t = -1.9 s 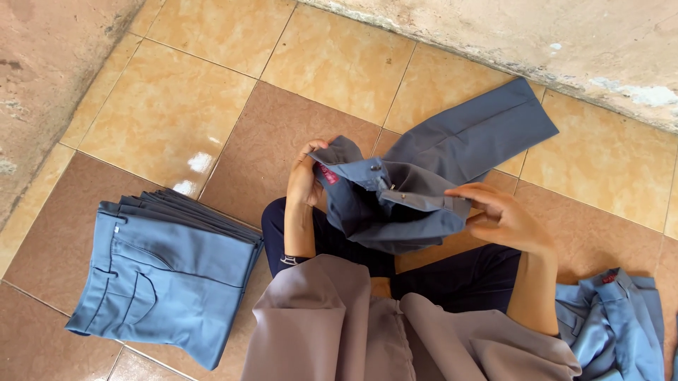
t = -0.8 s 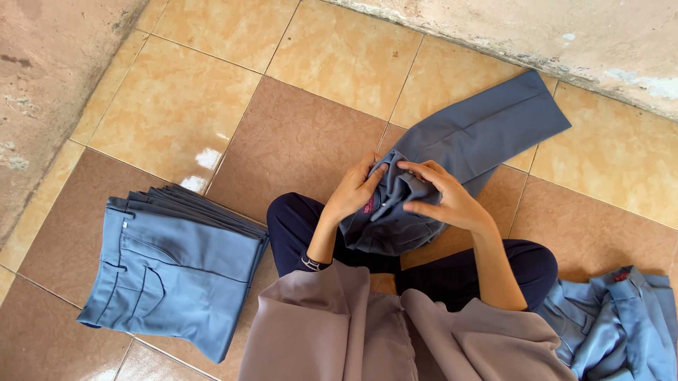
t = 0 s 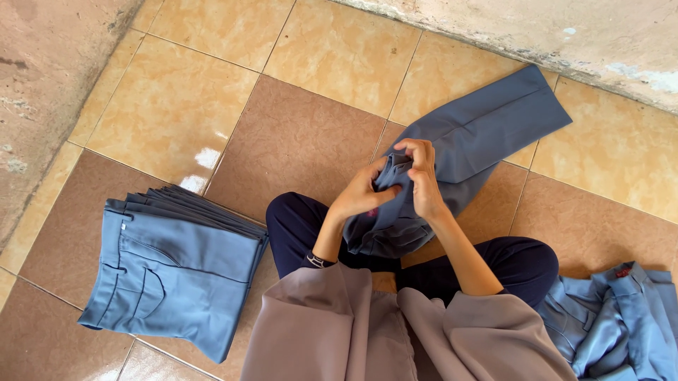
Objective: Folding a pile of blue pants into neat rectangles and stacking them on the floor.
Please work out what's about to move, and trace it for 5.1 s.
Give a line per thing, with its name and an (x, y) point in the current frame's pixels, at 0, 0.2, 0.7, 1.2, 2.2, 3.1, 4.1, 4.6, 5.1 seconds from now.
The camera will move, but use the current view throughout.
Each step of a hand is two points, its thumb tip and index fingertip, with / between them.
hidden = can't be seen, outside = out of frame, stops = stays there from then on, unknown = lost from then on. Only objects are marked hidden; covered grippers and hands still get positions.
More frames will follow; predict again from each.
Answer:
blue-gray pants: (445, 159) (442, 149) (447, 158) (433, 167) (438, 153) (394, 145) (375, 130) (344, 151) (411, 77)
left hand: (398, 192)/(398, 180) (378, 176)/(397, 145) (361, 167)/(376, 189) (336, 140)/(343, 150) (312, 179)/(309, 154) (323, 162)/(318, 150) (336, 144)/(359, 124) (296, 145)/(298, 125) (318, 79)/(315, 39)
right hand: (410, 172)/(395, 147) (414, 187)/(396, 162) (428, 195)/(413, 186) (416, 203)/(406, 192) (449, 207)/(447, 203) (492, 196)/(493, 187) (477, 198)/(481, 183) (476, 218)/(475, 211) (641, 115)/(643, 89)

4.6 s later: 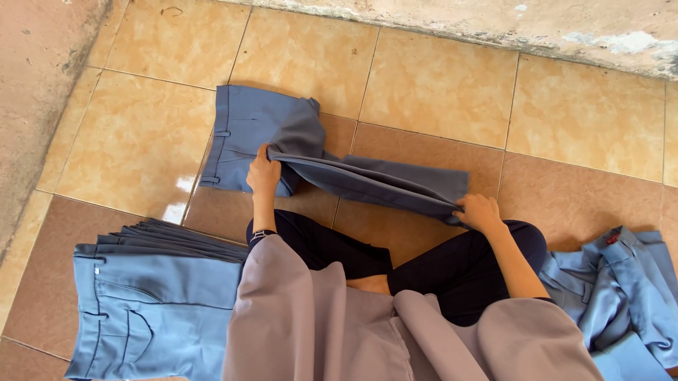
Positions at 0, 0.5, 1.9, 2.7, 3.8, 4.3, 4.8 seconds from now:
blue-gray pants: (318, 164) (365, 86) (340, 146) (338, 148) (357, 146) (345, 142) (336, 142)
left hand: (268, 166)/(269, 145) (277, 99)/(267, 61) (368, 192)/(366, 188) (355, 197)/(358, 193) (389, 203)/(394, 184) (444, 171)/(440, 177) (396, 166)/(393, 162)
right hand: (459, 214)/(458, 207) (594, 96)/(590, 71) (486, 189)/(494, 184) (477, 191)/(493, 186) (486, 176)/(504, 165) (443, 182)/(453, 186) (452, 180)/(466, 180)

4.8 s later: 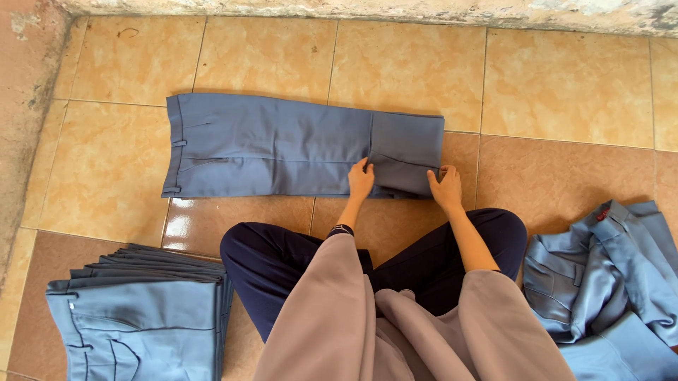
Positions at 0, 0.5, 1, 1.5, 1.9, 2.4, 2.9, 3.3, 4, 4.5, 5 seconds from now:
blue-gray pants: (307, 148) (303, 148) (341, 158) (329, 155) (324, 156) (345, 153) (358, 157) (352, 157) (339, 159) (381, 156) (373, 157)
left hand: (371, 164)/(368, 160) (355, 178)/(349, 173) (401, 187)/(397, 181) (338, 176)/(336, 170) (322, 185)/(313, 177) (356, 193)/(348, 175) (404, 178)/(396, 176) (394, 171)/(392, 164) (320, 179)/(313, 175) (365, 175)/(361, 169) (326, 168)/(322, 163)
right hand: (429, 171)/(443, 169) (422, 177)/(435, 169) (471, 175)/(484, 170) (440, 174)/(453, 172) (428, 179)/(442, 171) (458, 161)/(463, 153) (437, 166)/(444, 147) (411, 182)/(415, 162) (399, 187)/(411, 181) (450, 179)/(457, 176) (430, 171)/(445, 167)

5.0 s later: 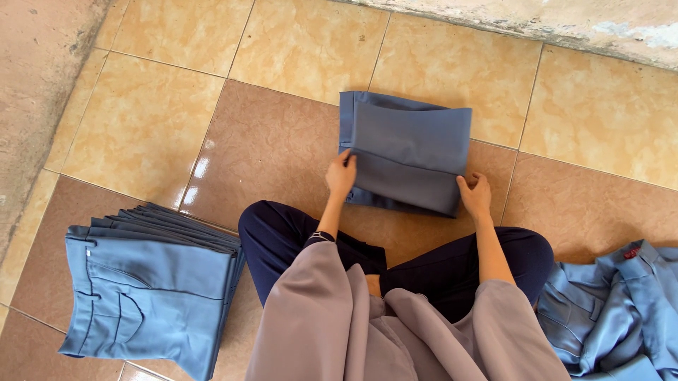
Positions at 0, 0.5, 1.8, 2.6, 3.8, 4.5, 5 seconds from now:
blue-gray pants: (403, 153) (402, 156) (415, 152) (414, 160) (353, 156) (158, 316) (147, 339)
left hand: (354, 157)/(350, 152) (342, 176)/(333, 172) (386, 178)/(377, 159) (360, 162)/(340, 147) (317, 173)/(317, 173) (169, 351)/(168, 365) outside
right hand: (458, 176)/(474, 175) (447, 178)/(456, 170) (413, 213)/(412, 198) (463, 169)/(484, 163) (394, 148)/(403, 133) (182, 275)/(184, 250) (179, 290)/(171, 259)

